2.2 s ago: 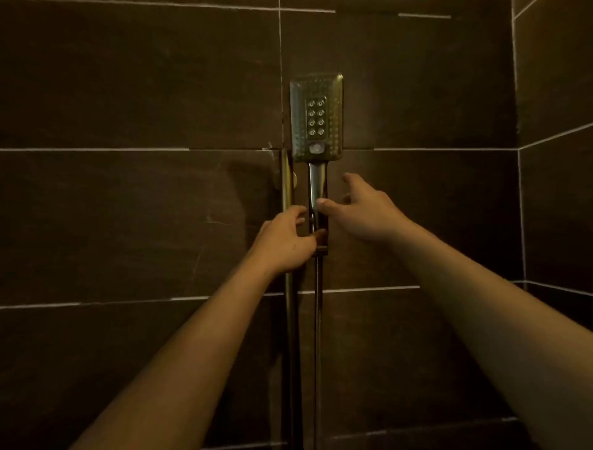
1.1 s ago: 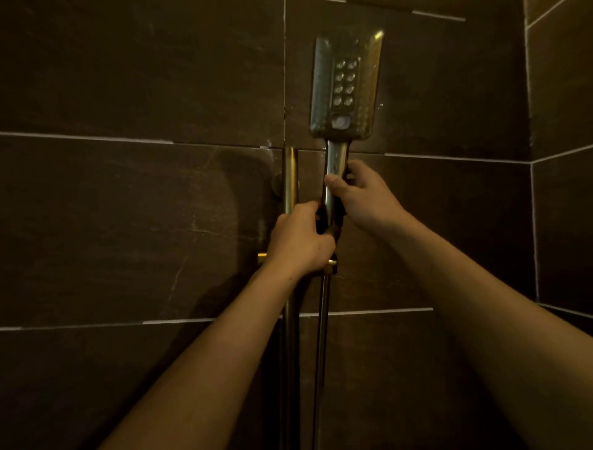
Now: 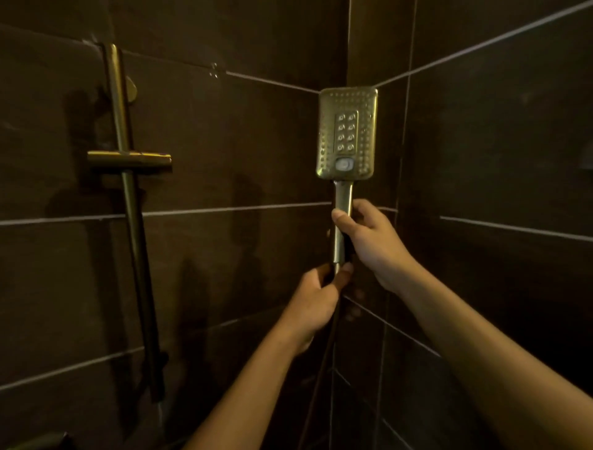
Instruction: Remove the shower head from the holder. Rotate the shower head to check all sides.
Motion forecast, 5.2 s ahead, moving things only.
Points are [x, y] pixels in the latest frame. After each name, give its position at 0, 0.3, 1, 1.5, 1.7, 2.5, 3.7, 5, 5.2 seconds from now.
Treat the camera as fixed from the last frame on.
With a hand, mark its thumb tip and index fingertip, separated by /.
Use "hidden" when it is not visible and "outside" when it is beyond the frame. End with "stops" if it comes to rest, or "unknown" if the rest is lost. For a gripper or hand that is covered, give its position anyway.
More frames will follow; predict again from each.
rectangular metallic shower head: [345, 162] [407, 282] [355, 419] [270, 408] [255, 409] [211, 402] [263, 398] [234, 395] [252, 392]
flexible metal shower hose: [321, 376] outside outside outside hidden hidden outside stops
left hand: [351, 266]/[358, 275] [408, 403]/[412, 398] outside outside outside outside outside outside outside
right hand: [334, 211]/[332, 212] [383, 323]/[374, 324] [315, 438]/outside [239, 449]/[252, 438] [240, 445]/[230, 446] [227, 439]/[226, 429] [245, 445]/[241, 426] [245, 436]/[236, 422] [253, 431]/[233, 420]

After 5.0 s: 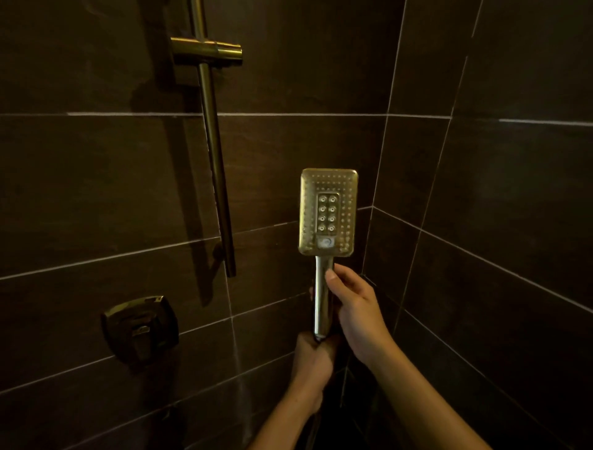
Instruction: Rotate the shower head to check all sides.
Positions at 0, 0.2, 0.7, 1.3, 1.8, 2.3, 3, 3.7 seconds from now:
rectangular metallic shower head: [326, 239] [339, 238] [338, 243] [323, 241] [324, 241] [328, 240] [354, 229] [320, 222]
left hand: [340, 335]/[328, 334] [338, 338]/[327, 334] [340, 340]/[332, 337] [343, 339]/[338, 337] [342, 343]/[332, 340] [352, 331]/[340, 333] [341, 324]/[338, 323] [337, 317]/[328, 319]
right hand: [329, 273]/[318, 268] [332, 273]/[315, 267] [334, 276]/[316, 271] [337, 272]/[319, 271] [338, 269]/[318, 269] [335, 271]/[314, 266] [335, 259]/[322, 255] [318, 253]/[311, 260]

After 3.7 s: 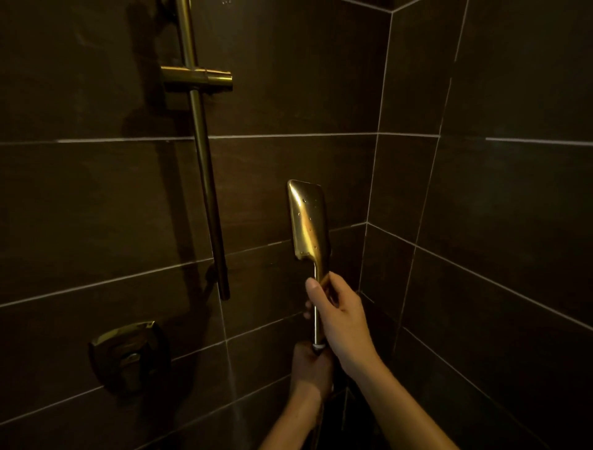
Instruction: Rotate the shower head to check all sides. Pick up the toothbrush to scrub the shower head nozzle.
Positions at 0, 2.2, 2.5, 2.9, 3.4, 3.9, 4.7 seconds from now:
rectangular metallic shower head: [312, 245] [338, 231] [355, 205] [366, 206] [357, 221] [337, 197] [335, 190]
flexible metal shower hose: hidden [332, 342] [337, 314] [344, 301] [288, 229] [237, 174] [233, 175]
left hand: [333, 343]/[324, 345] [346, 340]/[338, 333] [347, 310]/[347, 300] [363, 293]/[352, 288] [309, 145]/[296, 147] [262, 77]/[246, 71] [236, 60]/[225, 54]
right hand: [311, 279]/[304, 285] [326, 261]/[324, 266] [342, 228]/[338, 244] [356, 225]/[351, 244] [345, 232]/[340, 234] [319, 210]/[318, 207] [315, 202]/[313, 204]

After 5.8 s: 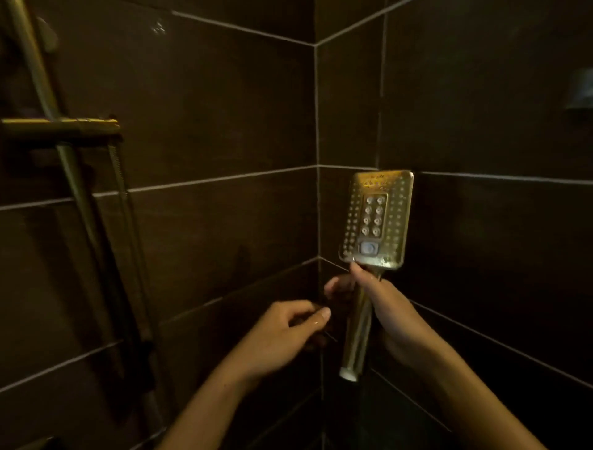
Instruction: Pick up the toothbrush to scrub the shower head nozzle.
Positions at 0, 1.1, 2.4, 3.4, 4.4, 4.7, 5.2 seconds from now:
rectangular metallic shower head: [371, 247] [583, 439] outside outside outside outside outside
left hand: [333, 312]/[338, 321] outside outside outside outside outside outside
right hand: [352, 264]/[327, 288] outside outside outside outside outside outside

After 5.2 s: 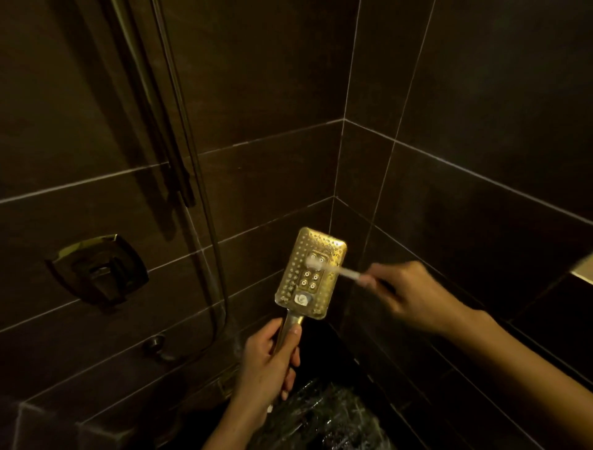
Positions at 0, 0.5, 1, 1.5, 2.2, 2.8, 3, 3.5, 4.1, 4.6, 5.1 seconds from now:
rectangular metallic shower head: [303, 297] [298, 294] [296, 292] [298, 291] [303, 292] [305, 297] [308, 296] [309, 299] [314, 303] [318, 306] [330, 300]
white toothbrush: [348, 273] [366, 252] [351, 283] [350, 301] [365, 253] [354, 256] [352, 254] [330, 295] [364, 271] [370, 303] [397, 289]
left hand: [300, 325]/[305, 329] [296, 322]/[302, 330] [297, 320]/[303, 327] [299, 320]/[306, 324] [302, 320]/[308, 326] [300, 325]/[305, 331] [302, 325]/[307, 330] [301, 325]/[306, 325] [308, 331]/[315, 331] [317, 334]/[323, 341] [333, 331]/[339, 336]
right hand: [360, 280]/[361, 292] [378, 264]/[378, 276] [368, 287]/[369, 298] [365, 304]/[369, 316] [375, 263]/[381, 277] [367, 265]/[368, 276] [364, 265]/[365, 275] [343, 301]/[345, 309] [375, 277]/[380, 292] [383, 306]/[388, 319] [403, 299]/[408, 315]

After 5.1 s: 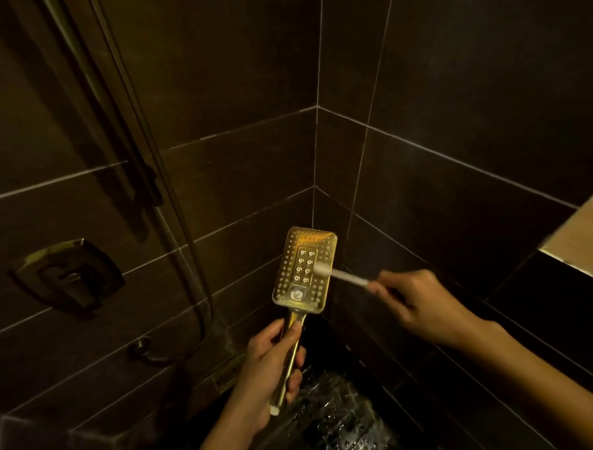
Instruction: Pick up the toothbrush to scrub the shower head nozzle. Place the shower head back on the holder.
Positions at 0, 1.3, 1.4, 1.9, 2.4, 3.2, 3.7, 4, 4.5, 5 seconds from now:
rectangular metallic shower head: [297, 293] [446, 289] [452, 289] [460, 285] [411, 256] [262, 158] outside outside outside outside
flexible metal shower hose: [162, 172] [162, 172] [162, 172] [162, 172] [162, 172] [162, 172] [162, 172] [130, 96] [146, 111] [143, 100]
white toothbrush: [356, 279] outside outside outside outside hidden hidden hidden hidden hidden
left hand: [301, 324]/[308, 329] [449, 313]/[455, 312] [455, 312]/[461, 314] [465, 311]/[472, 313] [418, 291]/[424, 294] [267, 214]/[268, 208] [151, 23]/[165, 34] outside outside outside
right hand: [368, 288]/[374, 303] outside outside outside [480, 274]/[473, 261] [250, 177]/[248, 185] outside outside outside outside

